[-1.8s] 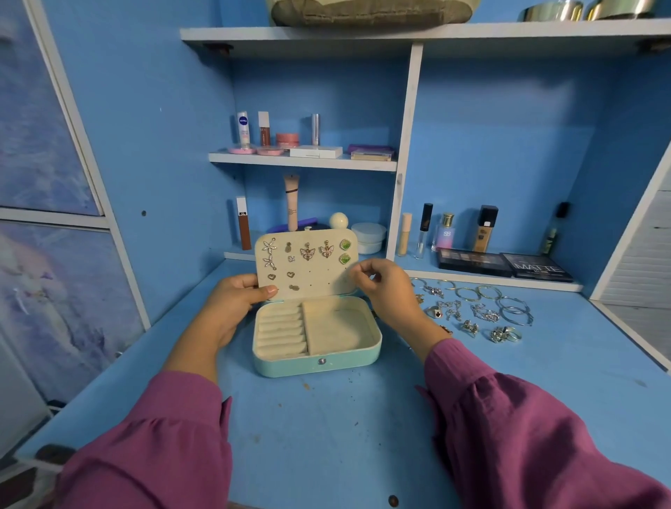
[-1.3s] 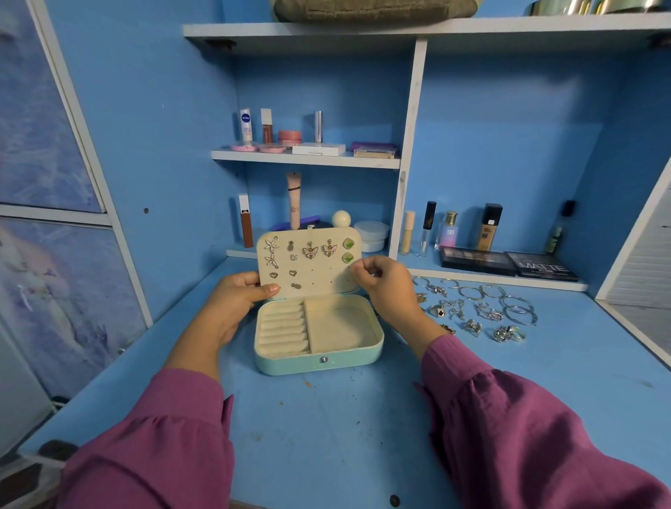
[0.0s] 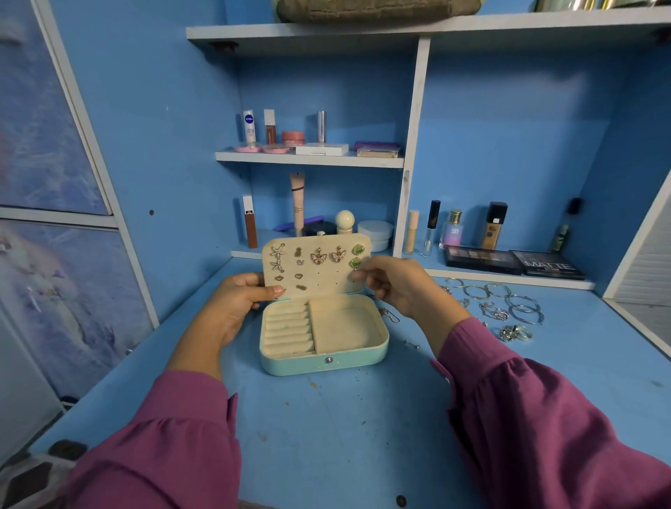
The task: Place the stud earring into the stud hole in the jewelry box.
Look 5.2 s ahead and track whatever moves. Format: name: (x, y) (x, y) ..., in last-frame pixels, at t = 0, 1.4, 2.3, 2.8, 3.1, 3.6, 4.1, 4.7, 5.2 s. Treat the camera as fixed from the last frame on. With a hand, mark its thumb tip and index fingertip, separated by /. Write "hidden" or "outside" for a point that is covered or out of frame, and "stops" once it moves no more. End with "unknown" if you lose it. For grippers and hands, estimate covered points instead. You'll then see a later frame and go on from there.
cream earring panel of the mint jewelry box: (316, 265) (334, 286) (319, 295) (300, 298) (335, 297) stops
left hand: (282, 292)/(286, 281) (330, 234)/(344, 220) (411, 339)/(403, 342) (417, 314)/(411, 319) (352, 260)/(351, 266) (357, 279)/(354, 283) (358, 280)/(355, 285) (356, 284)/(362, 290) (355, 285)/(360, 288)
right hand: (363, 270)/(361, 271) (369, 281)/(370, 280) (367, 287)/(367, 282) (375, 293)/(374, 291) (371, 290)/(374, 280) (368, 290)/(364, 287) stops

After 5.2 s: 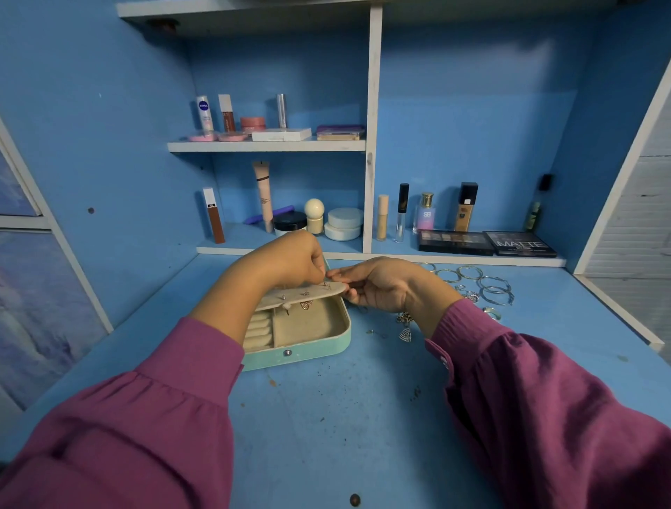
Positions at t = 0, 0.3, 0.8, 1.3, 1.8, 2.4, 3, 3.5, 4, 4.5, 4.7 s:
cream earring panel of the mint jewelry box: (300, 294) (298, 296) (284, 294) (278, 277) (276, 263) (274, 257) stops
tiny silver stud earring: (372, 333) (372, 333) (372, 333) (372, 333) (372, 333) (372, 333) (372, 333) (384, 335) (362, 287) (320, 270) (320, 269)
left hand: (318, 276)/(324, 279) (320, 277)/(325, 280) (304, 258)/(308, 264) (214, 312)/(235, 287) (241, 293)/(244, 275) (244, 287)/(244, 272) stops
right hand: (335, 281)/(328, 279) (336, 282)/(328, 278) (337, 280)/(325, 278) (324, 282)/(321, 273) (320, 259)/(315, 254) (327, 259)/(320, 253) (358, 293)/(356, 293) (385, 337)/(377, 329) (361, 283)/(366, 290) (324, 269)/(320, 273) (325, 267)/(321, 269)

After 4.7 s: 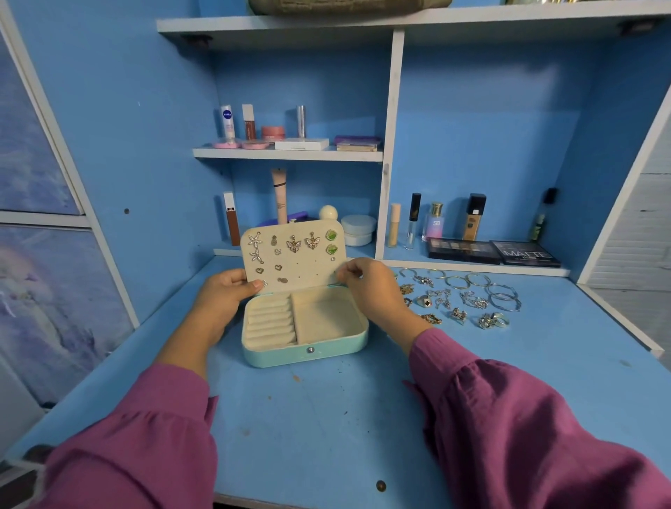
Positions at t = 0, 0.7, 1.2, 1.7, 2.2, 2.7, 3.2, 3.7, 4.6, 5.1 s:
cream earring panel of the mint jewelry box: (295, 256) (296, 259) (299, 273) (302, 287) (286, 294) (301, 291) (301, 292) (342, 288) (320, 293) (319, 294)
left hand: (262, 284)/(268, 275) (261, 287)/(266, 275) (260, 295)/(265, 283) (246, 283)/(266, 267) (403, 309)/(405, 315) (366, 353)/(375, 347) (370, 343)/(385, 335) (333, 247)/(342, 253) (325, 269)/(334, 278) (324, 269)/(334, 278)
right hand: (343, 271)/(338, 273) (335, 277)/(341, 273) (351, 267)/(340, 275) (348, 275)/(343, 278) (364, 275)/(369, 278) (346, 275)/(344, 278) stops

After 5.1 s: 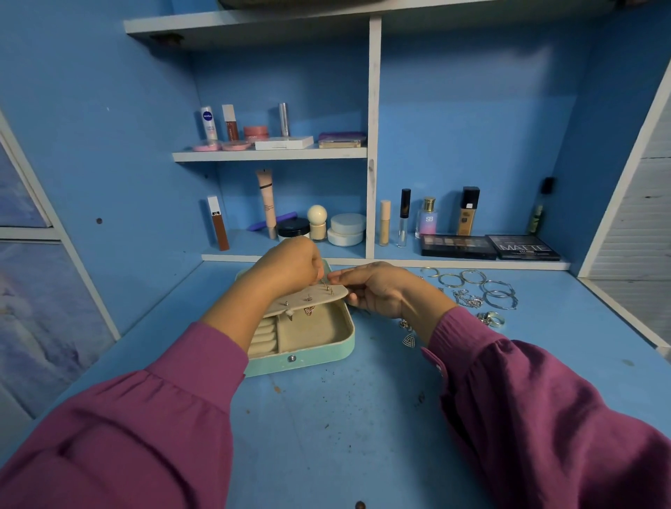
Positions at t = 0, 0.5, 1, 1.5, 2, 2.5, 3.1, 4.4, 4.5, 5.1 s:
cream earring panel of the mint jewelry box: (304, 298) (304, 298) (284, 294) (277, 260) stops
silver triangular stud earring: hidden hidden hidden hidden hidden hidden (395, 319) (301, 272) stops
left hand: (309, 272)/(319, 281) (320, 273)/(324, 279) (250, 263)/(269, 264) (244, 295)/(247, 277) (246, 292)/(249, 279) stops
right hand: (330, 283)/(327, 282) (331, 284)/(327, 283) (340, 285)/(327, 280) (325, 268)/(329, 276) (320, 273)/(320, 273) (322, 277)/(328, 282) (390, 319)/(396, 319) (312, 272)/(302, 267) (311, 271)/(301, 270) (307, 265)/(311, 263)

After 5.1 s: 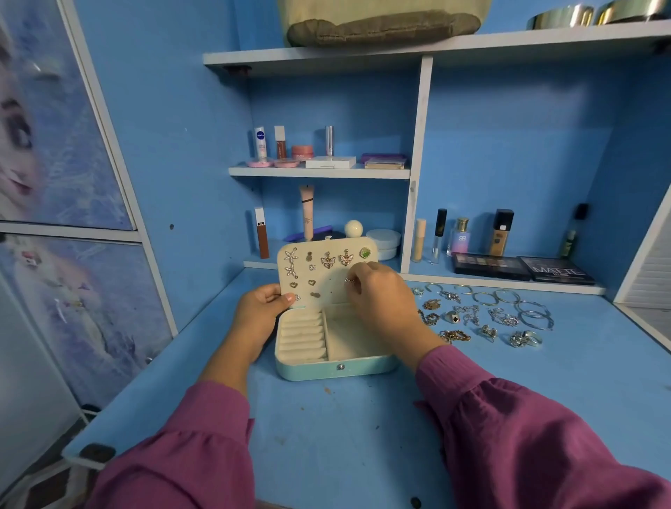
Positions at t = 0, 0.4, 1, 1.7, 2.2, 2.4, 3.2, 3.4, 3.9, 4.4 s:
cream earring panel of the mint jewelry box: (325, 272) (326, 273) (325, 272) (330, 285) (333, 294) (337, 299) (336, 302) (336, 303) (349, 312) (340, 312)
left hand: (292, 295)/(298, 289) (292, 297)/(298, 291) (293, 297)/(298, 290) (295, 308)/(294, 294) (280, 306)/(292, 295) (281, 270)/(295, 265) (396, 361)/(401, 358) (400, 360)/(403, 353) (356, 255)/(360, 260) (349, 293)/(353, 296)
right hand: (352, 276)/(354, 275) (359, 276)/(359, 275) (362, 279)/(353, 287) (380, 264)/(370, 275) (379, 290)/(363, 291) (377, 294)/(366, 293) (378, 298)/(363, 293) (376, 296)/(363, 295) (380, 308)/(367, 301) (380, 309)/(366, 302)

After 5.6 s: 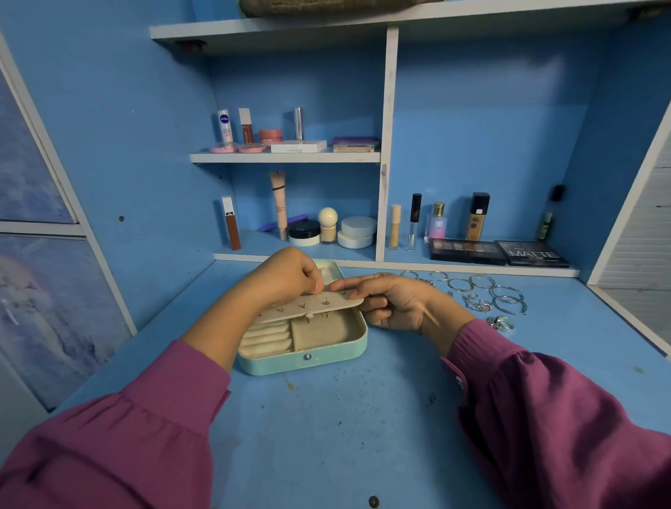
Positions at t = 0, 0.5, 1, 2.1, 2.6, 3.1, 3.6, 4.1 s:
cream earring panel of the mint jewelry box: (306, 305) (305, 306) (304, 306) (298, 288) (293, 272) (292, 264) stops
left hand: (318, 286)/(325, 290) (318, 287)/(323, 290) (317, 286)/(324, 290) (243, 276)/(264, 267) (260, 293)/(259, 275) stops
right hand: (350, 300)/(333, 292) (349, 301)/(332, 292) (350, 300)/(332, 292) (362, 285)/(335, 270) (337, 274)/(335, 275) (329, 274)/(335, 282) (323, 276)/(332, 269) (311, 278)/(312, 266)

